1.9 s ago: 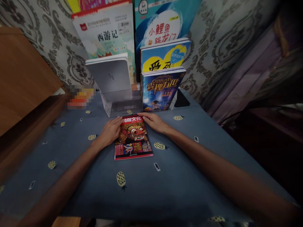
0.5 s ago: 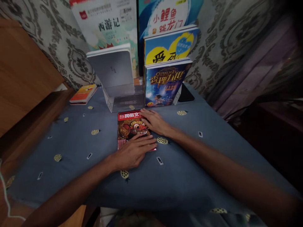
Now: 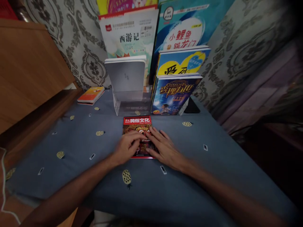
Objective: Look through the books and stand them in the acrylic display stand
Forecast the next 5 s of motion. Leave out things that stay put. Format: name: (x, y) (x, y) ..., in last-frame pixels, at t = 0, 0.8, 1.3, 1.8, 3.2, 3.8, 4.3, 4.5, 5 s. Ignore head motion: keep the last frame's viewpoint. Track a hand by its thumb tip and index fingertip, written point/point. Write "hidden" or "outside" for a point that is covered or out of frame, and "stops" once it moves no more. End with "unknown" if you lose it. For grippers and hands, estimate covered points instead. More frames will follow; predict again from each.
red book with a mask on the cover: (138, 136) (136, 136) (136, 132) (135, 112) (130, 89) (126, 73) (126, 74) (125, 75) (126, 77)
left hand: (139, 138)/(148, 140) (126, 123)/(125, 120) (121, 115)/(127, 117) unknown
right hand: (146, 147)/(143, 132) (146, 159)/(143, 131) (149, 139)/(145, 128) (153, 100)/(149, 112) (145, 84)/(144, 82) (148, 77)/(143, 80) (150, 73)/(140, 67) (149, 74)/(139, 67) (149, 78)/(139, 67)

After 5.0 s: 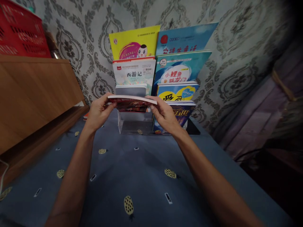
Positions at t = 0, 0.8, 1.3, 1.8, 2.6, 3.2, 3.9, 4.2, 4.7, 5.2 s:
left hand: (119, 102)/(119, 102) (121, 91)/(119, 88) (121, 89)/(120, 87) (122, 90)/(121, 88) (121, 98)/(118, 97) (119, 102)/(120, 100) (119, 102)/(121, 98) (123, 102)/(125, 85) (124, 100)/(128, 83) (123, 98)/(128, 84)
right hand: (150, 106)/(143, 97) (145, 110)/(149, 90) (145, 109)/(148, 92) (144, 110)/(147, 94) (144, 114)/(143, 102) (143, 115)/(143, 102) (142, 116)/(143, 103) (142, 117)/(142, 105) stops

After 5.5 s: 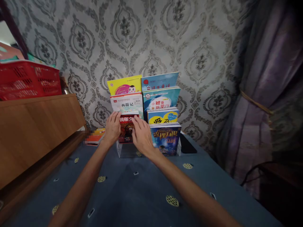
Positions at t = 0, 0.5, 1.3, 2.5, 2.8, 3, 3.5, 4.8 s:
left hand: (118, 122)/(122, 112) (120, 120)/(122, 112) (116, 107)/(116, 107) (136, 113)/(138, 109) (132, 120)/(132, 112) (134, 122)/(134, 112) (155, 137)/(149, 126) (157, 124)/(149, 114)
right hand: (134, 129)/(130, 118) (128, 119)/(127, 112) (134, 116)/(135, 108) (172, 117)/(166, 111) (165, 129)/(159, 123) (164, 131)/(159, 125) unknown

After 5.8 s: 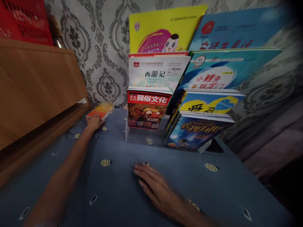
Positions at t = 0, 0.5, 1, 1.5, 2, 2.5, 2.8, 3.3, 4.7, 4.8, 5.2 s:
orange and yellow paperback: (100, 112) (100, 112) (98, 138) (98, 150) outside (124, 224) (123, 226) outside (151, 195) (151, 196) (141, 197)
left hand: (105, 120)/(101, 118) (101, 118)/(99, 120) (91, 126)/(93, 129) (95, 145)/(96, 139) (110, 186)/(115, 175) (99, 131)/(99, 127) (96, 127)/(95, 124) (117, 199)/(123, 182) (145, 173)/(147, 159) (145, 173)/(147, 159) (143, 171)/(148, 163)
right hand: (142, 185)/(132, 172) (142, 186)/(133, 174) (141, 184)/(132, 174) (140, 182)/(132, 174) (145, 179)/(135, 170) (143, 181)/(135, 173) (142, 182)/(134, 173) (156, 191)/(147, 181) (158, 170)/(154, 158) (160, 170)/(154, 158) (166, 166)/(160, 163)

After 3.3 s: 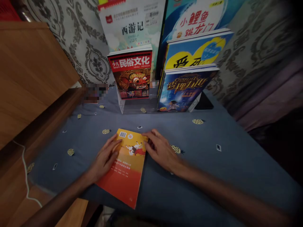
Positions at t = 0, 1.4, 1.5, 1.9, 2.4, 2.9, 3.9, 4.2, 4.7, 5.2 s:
orange and yellow paperback: (124, 164) (141, 144) (141, 144) (133, 145) (135, 143) (133, 144) (133, 140) (138, 138) (145, 140) (149, 141)
left hand: (116, 150)/(121, 141) (139, 132)/(140, 123) (139, 133)/(140, 124) (136, 131)/(141, 126) (152, 143)/(148, 135) (145, 132)/(141, 135) (127, 129)/(125, 123) (134, 135)/(133, 130) (149, 162)/(151, 146) (148, 157)/(153, 150)
right hand: (147, 142)/(140, 137) (149, 129)/(146, 121) (151, 129)/(147, 121) (155, 124)/(151, 124) (158, 121)/(152, 123) (161, 119)/(154, 120) (150, 127)/(143, 124) (148, 128)/(143, 123) (154, 138)/(146, 138) (154, 139)/(151, 147)

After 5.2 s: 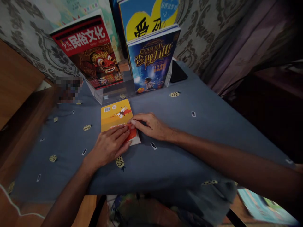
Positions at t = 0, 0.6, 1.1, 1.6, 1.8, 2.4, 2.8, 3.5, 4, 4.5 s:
left hand: (129, 140)/(134, 132) (132, 142)/(132, 133) (124, 133)/(129, 121) (126, 112)/(130, 103) (127, 112)/(131, 103) (103, 116)/(106, 108) (103, 116)/(106, 109) (100, 116)/(106, 109) stops
right hand: (131, 121)/(130, 130) (128, 138)/(123, 128) (129, 146)/(122, 114) (128, 146)/(124, 113) (128, 146)/(124, 113) (125, 141)/(121, 115) (112, 120)/(114, 106) (101, 143)/(97, 130) (113, 171)/(98, 153) (115, 147)/(110, 127)

